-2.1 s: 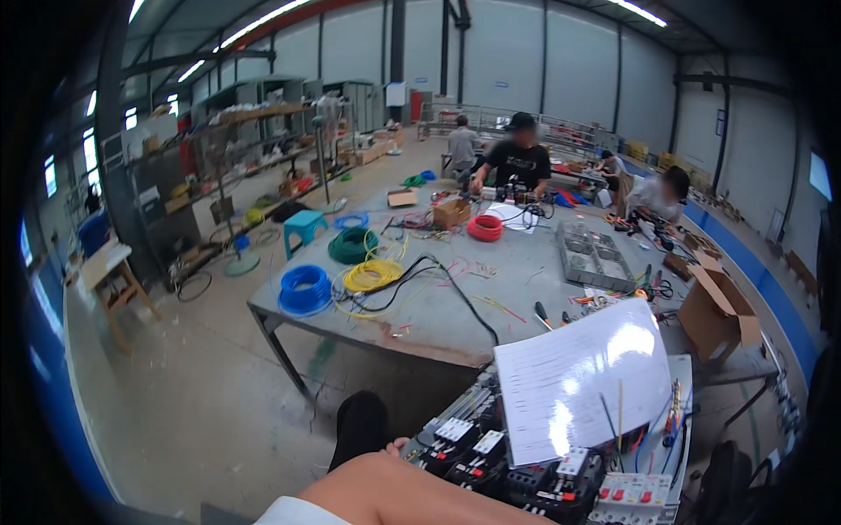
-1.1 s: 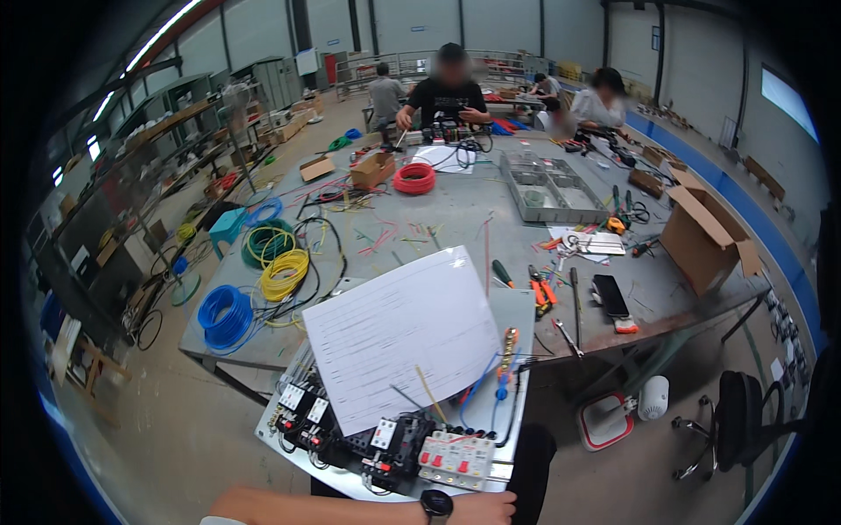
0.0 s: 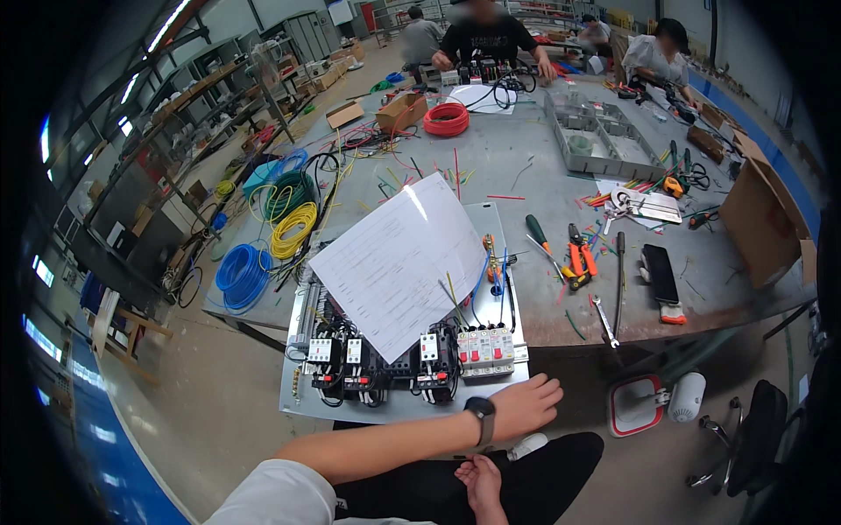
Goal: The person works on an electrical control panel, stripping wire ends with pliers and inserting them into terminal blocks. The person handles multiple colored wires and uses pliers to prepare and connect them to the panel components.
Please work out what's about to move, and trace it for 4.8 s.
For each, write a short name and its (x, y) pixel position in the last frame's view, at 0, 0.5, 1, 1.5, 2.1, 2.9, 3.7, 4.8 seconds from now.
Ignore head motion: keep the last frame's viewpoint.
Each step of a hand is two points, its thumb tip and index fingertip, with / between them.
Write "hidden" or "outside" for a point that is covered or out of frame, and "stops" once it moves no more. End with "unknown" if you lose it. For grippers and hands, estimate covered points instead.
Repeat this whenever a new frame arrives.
laminated white paper sheet: (398, 266) (398, 266) (398, 266) (398, 266) (398, 266) (398, 266) (401, 207) (522, 185)
left hand: (534, 425)/(545, 411) (338, 455)/(341, 450) (333, 452)/(343, 458) (344, 448)/(347, 459) (344, 399)/(339, 404) (350, 414)/(345, 414) (269, 380)/(275, 384) (396, 318)/(415, 292)
right hand: (478, 455)/(468, 455) (575, 456)/(571, 451) (600, 449)/(598, 446) (531, 472)/(524, 473) (537, 494)/(535, 490) (451, 447)/(464, 406) (428, 259)/(428, 238) (529, 216)/(537, 189)

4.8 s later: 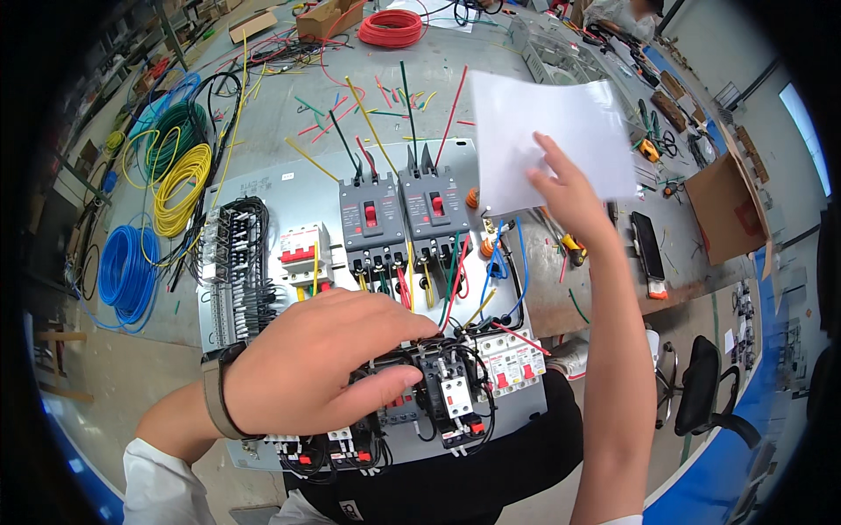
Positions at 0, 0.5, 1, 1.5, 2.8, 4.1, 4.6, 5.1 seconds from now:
laminated white paper sheet: (549, 139) (557, 221) stops
short blue wire: (523, 269) (523, 269) (544, 285) (557, 315) stops
short yellow wire: (480, 308) (480, 308) (480, 308) (480, 308) (479, 310) (482, 306) (478, 308) (490, 330)
left hand: (406, 382)/(429, 331) (438, 418)/(462, 369) (470, 440)/(494, 400) (450, 389)/(465, 374) (428, 343)/(442, 332) (445, 310)/(450, 293) (470, 318)/(472, 309) (482, 331)/(481, 321)
right hand: (529, 173)/(536, 137) (531, 289)/(522, 273) (530, 307)/(530, 293) (602, 318)/(602, 301) (482, 320)/(488, 307) (477, 333)/(478, 321) (493, 320)/(493, 307) (495, 322)/(496, 308)

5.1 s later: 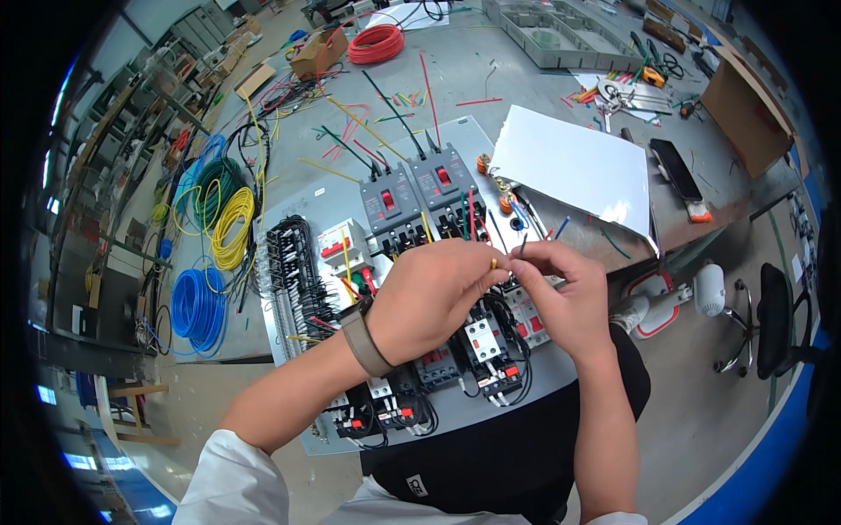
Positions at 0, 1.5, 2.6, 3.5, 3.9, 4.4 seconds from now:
short yellow wire: (494, 264) (442, 269) (446, 266) hidden hidden hidden
left hand: (498, 273)/(497, 265) (448, 288)/(442, 275) (486, 225)/(471, 227) (455, 248)/(447, 243) (462, 268)/(458, 261) (452, 244)/(447, 263)
right hand: (518, 266)/(517, 254) (508, 277)/(505, 259) (522, 279)/(518, 265) (469, 278)/(468, 268) (472, 275)/(475, 275) (455, 291)/(459, 280)

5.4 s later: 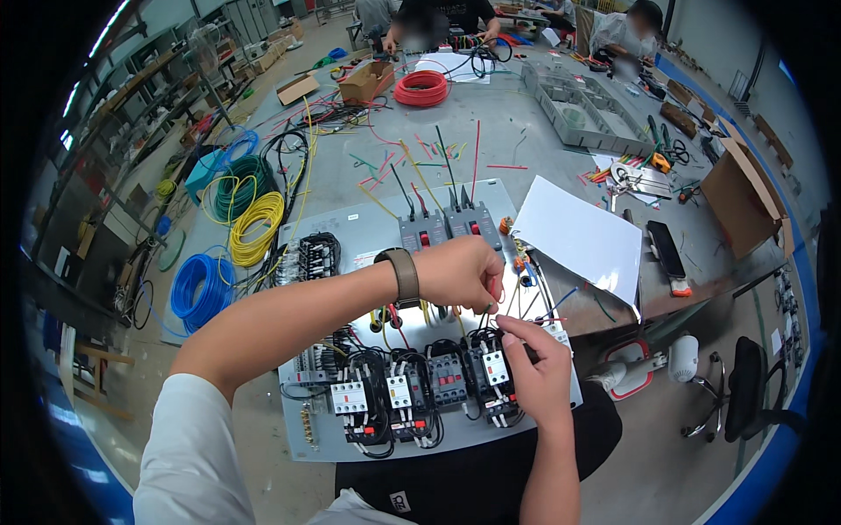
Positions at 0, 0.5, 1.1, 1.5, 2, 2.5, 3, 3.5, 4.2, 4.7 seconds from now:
left hand: (492, 313)/(487, 303) (491, 310)/(489, 301) (355, 368)/(362, 323) (375, 345)/(374, 338) (375, 343)/(374, 338) (377, 336)/(388, 339) (368, 348)/(385, 336) (369, 336)/(383, 343) (373, 339)/(384, 344) (375, 359)/(382, 362)
right hand: (509, 338)/(502, 321) (489, 324)/(488, 321) (521, 333)/(516, 304) (402, 333)/(412, 336) (417, 321)/(418, 307) (405, 351)/(397, 336) (395, 348)/(388, 346) (460, 458)/(446, 453) (434, 472)/(437, 454) (443, 479)/(450, 474)

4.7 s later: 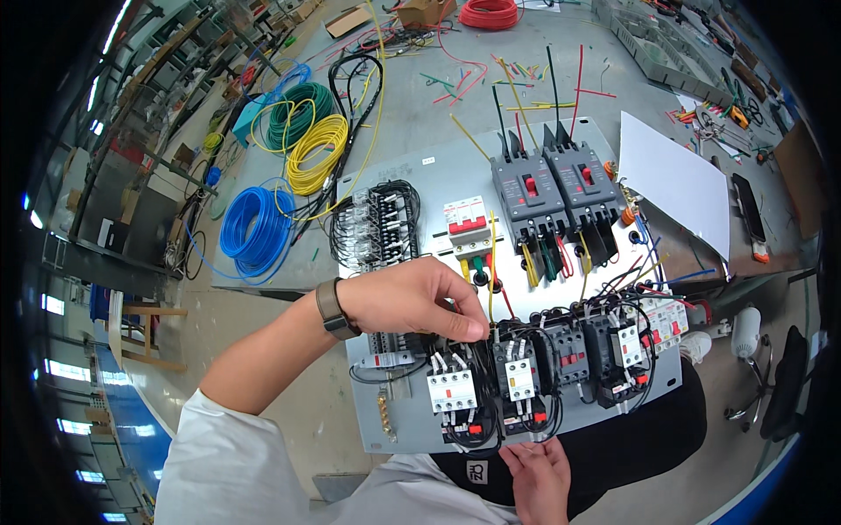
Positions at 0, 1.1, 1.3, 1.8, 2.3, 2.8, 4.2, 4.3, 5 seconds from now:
left hand: (476, 338)/(481, 336) (471, 353)/(461, 333) (475, 352)/(450, 327) (474, 351)/(450, 334) (438, 337)/(456, 307) (430, 329)/(445, 316) (348, 355)/(384, 351) (348, 354)/(384, 350) (337, 363)/(347, 370)
right hand: (524, 450)/(531, 445) (499, 343)/(495, 328) (481, 346)/(478, 321) (489, 334)/(490, 329) (504, 303)/(513, 302) (522, 323)/(514, 310) (549, 459)/(536, 429) (549, 459)/(535, 429) (538, 448)/(535, 426)

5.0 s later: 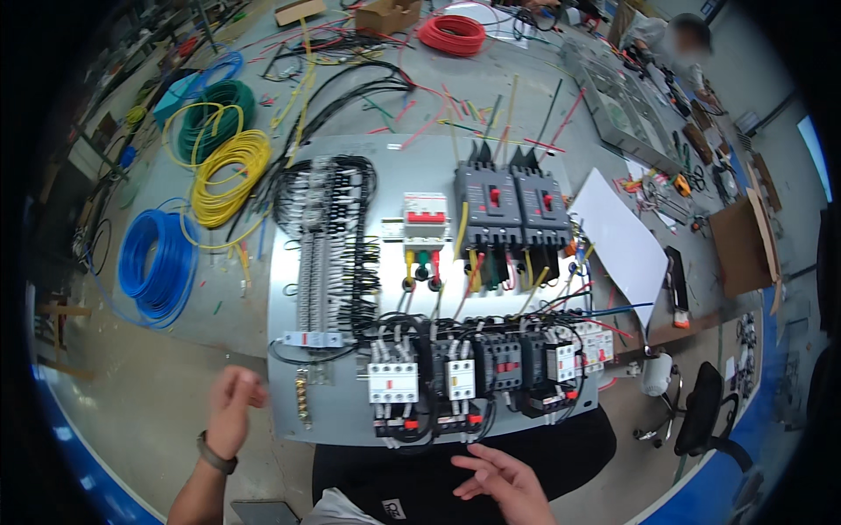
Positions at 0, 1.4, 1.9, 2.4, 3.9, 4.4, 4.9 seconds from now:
left hand: (246, 373)/(256, 383) (358, 299)/(372, 293) (370, 304)/(388, 297) (464, 155)/(458, 142) (463, 145)/(459, 118) (364, 314)/(367, 294) (361, 282)/(358, 285)
right hand: (479, 471)/(470, 449) (600, 300)/(601, 300) (650, 278)/(626, 277) (577, 298)/(570, 297) (623, 269)/(615, 258) (690, 330)/(690, 321) (657, 288)/(663, 279)

